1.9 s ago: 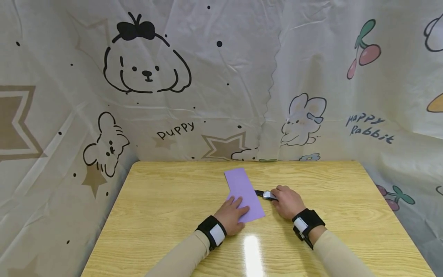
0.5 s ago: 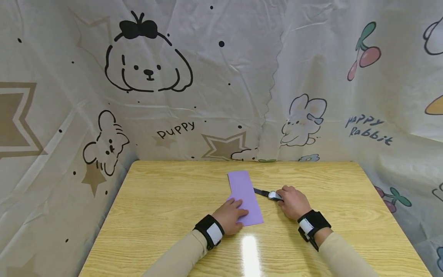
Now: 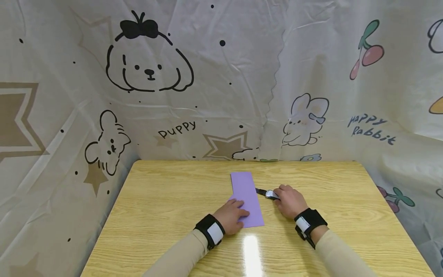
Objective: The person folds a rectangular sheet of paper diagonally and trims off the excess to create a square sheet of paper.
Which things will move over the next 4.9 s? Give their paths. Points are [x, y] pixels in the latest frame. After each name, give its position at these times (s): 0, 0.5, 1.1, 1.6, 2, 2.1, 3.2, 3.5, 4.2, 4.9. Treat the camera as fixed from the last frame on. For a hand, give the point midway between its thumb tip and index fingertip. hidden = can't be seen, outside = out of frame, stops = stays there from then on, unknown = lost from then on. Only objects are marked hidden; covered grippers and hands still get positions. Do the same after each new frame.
black and white utility knife: [273, 195] [275, 195] [276, 193] [270, 191] [275, 192] [275, 192] [274, 191] [273, 191] [274, 189] [269, 187]

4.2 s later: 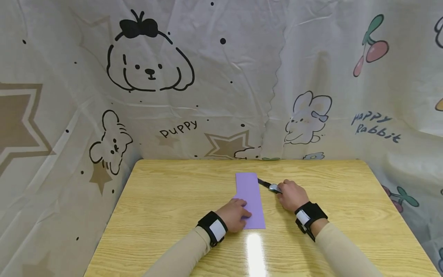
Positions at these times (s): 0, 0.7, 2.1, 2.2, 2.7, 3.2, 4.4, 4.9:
black and white utility knife: [276, 189] [271, 186] [313, 202] stops
narrow purple paper strip: hidden hidden hidden hidden hidden [252, 194] [271, 197] [286, 197]
left hand: [243, 215] [242, 214] [243, 214] [242, 214] [244, 211] [234, 211] stops
right hand: [271, 190] [267, 187] [304, 202] [304, 202] [256, 193] [235, 204] [255, 202] [267, 201]

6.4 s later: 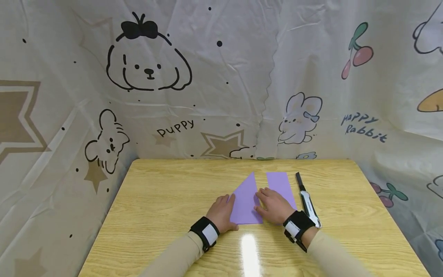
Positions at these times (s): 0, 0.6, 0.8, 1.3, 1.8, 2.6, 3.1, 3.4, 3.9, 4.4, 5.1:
large purple paper sheet: [244, 203] [244, 205] [243, 204] [239, 188] [243, 189] [242, 184] [244, 186] [244, 188] [241, 186] [239, 190] [238, 200]
left hand: [231, 208] [230, 202] [231, 202] [229, 187] [228, 188] [227, 190] [223, 186] [220, 187] [213, 181] [216, 187] [218, 196]
right hand: [250, 198] [244, 197] [246, 188] [248, 179] [253, 176] [251, 173] [252, 178] [254, 180] [257, 183] [258, 188] [257, 198]

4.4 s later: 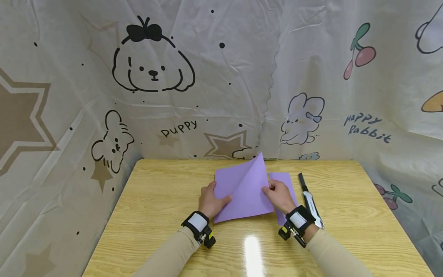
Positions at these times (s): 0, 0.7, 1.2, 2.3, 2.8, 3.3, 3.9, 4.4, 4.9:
large purple paper sheet: [242, 190] [240, 200] stops
left hand: [218, 187] [221, 196] [221, 195] [237, 210] [238, 211] [238, 212] [237, 211] [234, 215] [234, 220]
right hand: [260, 188] [259, 198] [251, 191] [234, 202] [235, 200] [240, 195] [245, 186] stops

